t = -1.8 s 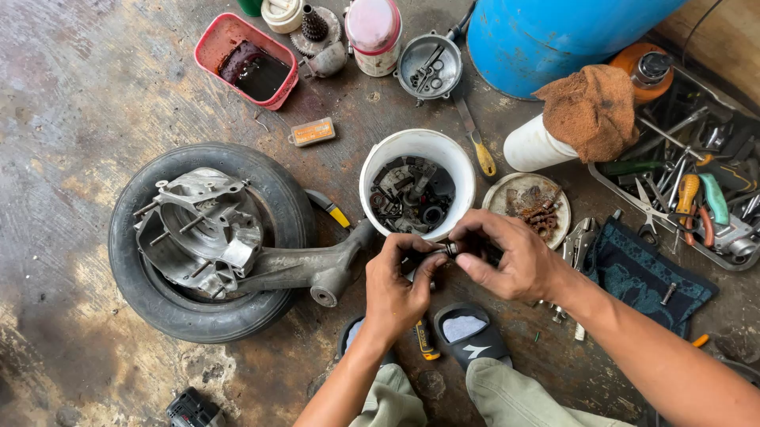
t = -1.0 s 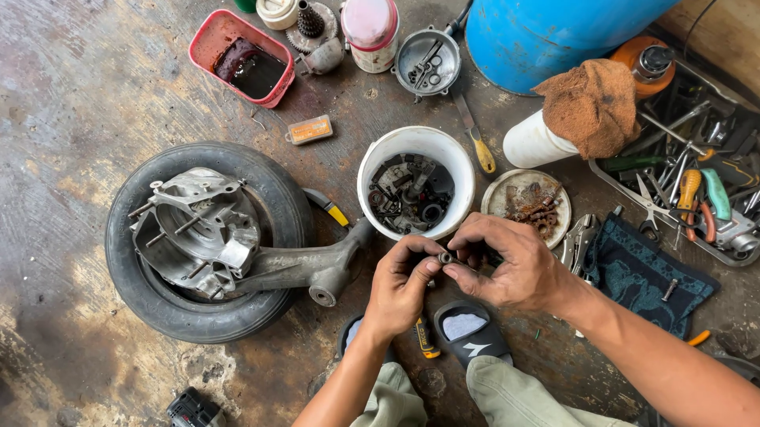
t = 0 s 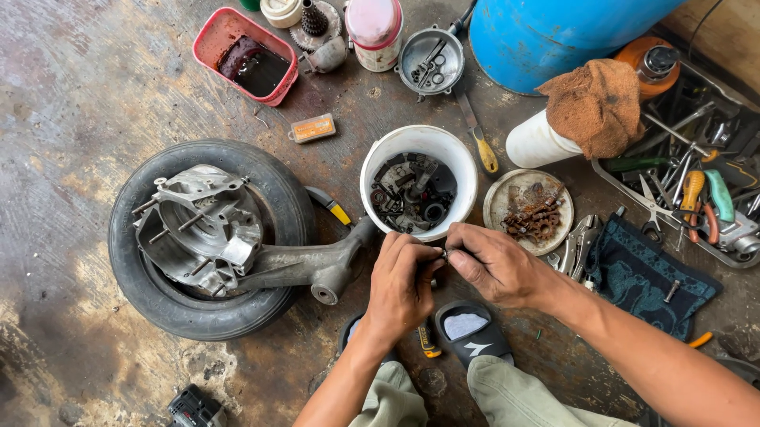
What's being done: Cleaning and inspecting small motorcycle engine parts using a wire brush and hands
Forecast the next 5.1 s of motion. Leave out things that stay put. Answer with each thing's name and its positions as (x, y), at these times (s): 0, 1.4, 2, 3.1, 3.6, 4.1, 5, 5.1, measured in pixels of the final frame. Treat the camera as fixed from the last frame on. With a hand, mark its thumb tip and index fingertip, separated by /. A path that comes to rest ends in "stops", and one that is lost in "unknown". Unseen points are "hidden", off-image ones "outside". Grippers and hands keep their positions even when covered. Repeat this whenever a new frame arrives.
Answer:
right hand: (454, 255)/(444, 257) (455, 260)/(443, 247) (453, 258)/(447, 249) (454, 257)/(451, 246) (461, 242)/(445, 250) (465, 242)/(456, 260) (451, 247)/(442, 256) (450, 244)/(443, 257)

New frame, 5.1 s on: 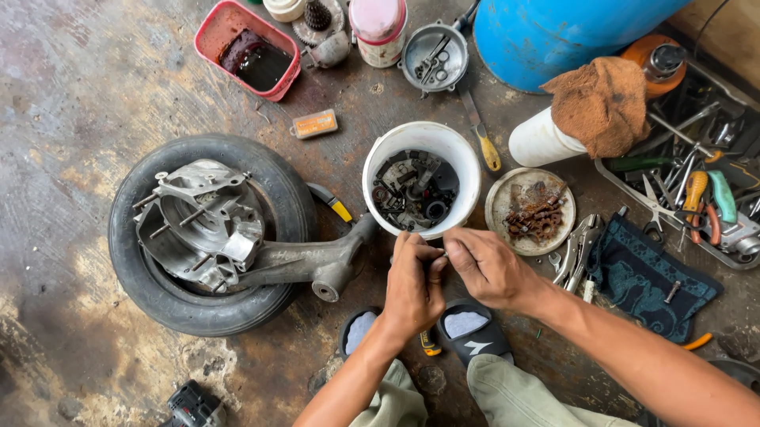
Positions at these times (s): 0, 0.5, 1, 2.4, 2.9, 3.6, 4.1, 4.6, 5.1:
small threaded metal stud: (446, 254) (445, 254) hidden (450, 260) (451, 266) (434, 262) stops
small metal nut: hidden (451, 253) (458, 238) (458, 254) (452, 257) (443, 262) stops
left hand: (443, 255)/(441, 255) (441, 256)/(440, 255) (414, 238)/(434, 250) (456, 264)/(453, 252) (452, 262)/(453, 264) (433, 262)/(434, 260) stops
right hand: (453, 243)/(445, 257) (463, 259)/(449, 244) (466, 248)/(456, 231) (467, 243)/(465, 257) (457, 262)/(464, 266) (445, 267)/(436, 258) (445, 262)/(437, 260) (442, 268)/(436, 262) (438, 265)/(432, 253)

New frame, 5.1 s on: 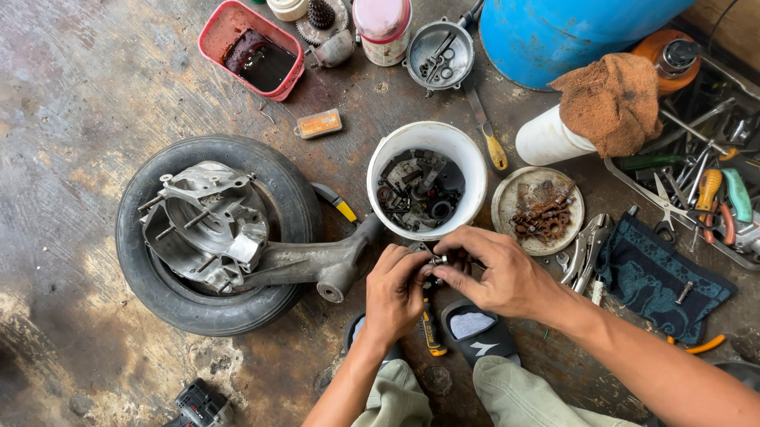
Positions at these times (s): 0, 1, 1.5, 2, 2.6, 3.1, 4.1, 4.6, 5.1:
small threaded metal stud: (433, 260) (412, 196) (407, 125) (398, 121) (407, 144) (411, 153) (412, 160) (412, 163) (415, 166)
small metal nut: hidden hidden hidden (431, 84) (437, 114) (429, 141) (420, 155) (420, 160) (424, 164)
left hand: (431, 260)/(434, 259) (407, 207)/(417, 196) (403, 131)/(407, 116) (396, 127)/(400, 112) (402, 157)/(403, 137) (406, 168)/(406, 146) (406, 174)/(408, 151) (406, 174)/(408, 156) (406, 179)/(410, 161)
right hand: (441, 266)/(435, 254) (499, 130)/(488, 127) (444, 94)/(449, 88) (432, 88)/(429, 84) (450, 127)/(440, 103) (438, 157)/(427, 132) (430, 170)/(428, 147) (432, 170)/(423, 154) (426, 173)/(425, 164)

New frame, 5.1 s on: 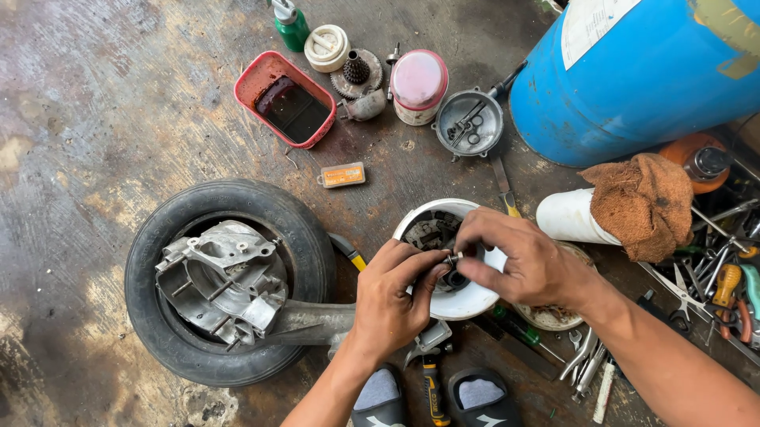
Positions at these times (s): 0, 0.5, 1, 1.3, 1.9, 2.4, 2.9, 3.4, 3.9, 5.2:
small threaded metal stud: (451, 260) (446, 261) (444, 261) (440, 259) (438, 251) (428, 231) (431, 217) (428, 212) (429, 213) (433, 217)
small metal nut: (460, 256) (454, 259) (450, 259) (448, 259) (444, 251) hidden hidden hidden hidden hidden
left hand: (440, 271)/(447, 254) (432, 269)/(439, 258) (442, 257)/(439, 256) (437, 255)/(436, 259) (436, 251)/(438, 251) (422, 237)/(429, 233) (424, 224)/(431, 216) (423, 218)/(428, 211) (425, 220)/(430, 213) (428, 224)/(431, 217)
right hand: (462, 268)/(459, 254) (459, 266)/(456, 257) (459, 259)/(447, 262) (448, 258)/(444, 250) (453, 252)/(445, 246) (496, 178)/(494, 168) (476, 139)/(477, 133) (467, 141)/(469, 133) (463, 126)/(465, 122) (464, 128)/(469, 123)

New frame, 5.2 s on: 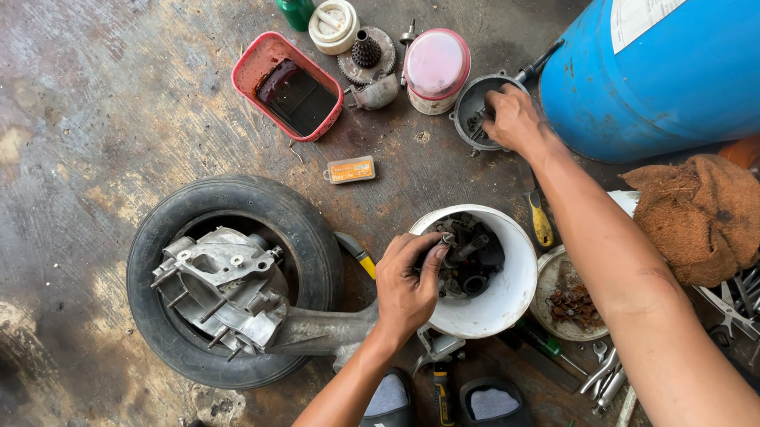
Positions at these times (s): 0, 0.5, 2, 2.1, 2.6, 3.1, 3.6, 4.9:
small threaded metal stud: (446, 238) (449, 238) (484, 297) (484, 299) (479, 295) (478, 293) (476, 295) (471, 296)
small metal nut: hidden hidden (499, 292) (496, 294) (490, 294) (489, 292) (482, 293) (481, 297)
left hand: (441, 246)/(444, 238) (443, 246)/(446, 237) (473, 305)/(477, 290) (471, 306)/(477, 292) (466, 302)/(472, 289) (465, 302)/(470, 292) (463, 300)/(468, 291) (451, 303)/(466, 289)
right hand: (486, 119)/(491, 113) (492, 122)/(494, 118) (507, 308)/(507, 287) (502, 311)/(501, 292) (495, 310)/(495, 291) (491, 310)/(491, 290) (487, 299)/(489, 293) (487, 313)/(485, 281)

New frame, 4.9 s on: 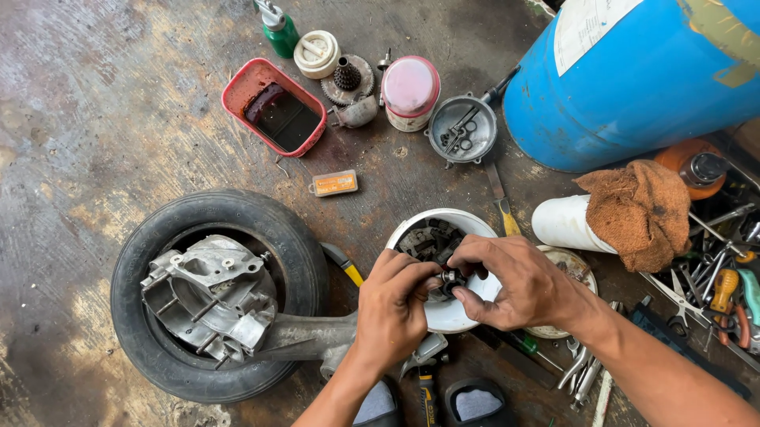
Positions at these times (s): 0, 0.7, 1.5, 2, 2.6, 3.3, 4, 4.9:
small threaded metal stud: (444, 278) (443, 288) (443, 293) (442, 286) (445, 292) (439, 278) stops
small metal nut: (452, 276) (449, 288) (450, 293) (448, 285) (446, 290) (446, 278) hidden (444, 281)
left hand: (426, 286)/(439, 271) (436, 287)/(446, 286) (441, 290)/(449, 291) (434, 288)/(442, 282) (438, 290)/(448, 292) (428, 285)/(436, 275) (429, 281)/(427, 283) (434, 279)/(426, 279)
right hand: (459, 292)/(455, 261) (449, 305)/(452, 273) (450, 305)/(452, 285) (453, 299)/(452, 281) (466, 284)/(456, 282) (451, 285)/(447, 270) (447, 273)/(452, 275) (458, 281)/(439, 268)

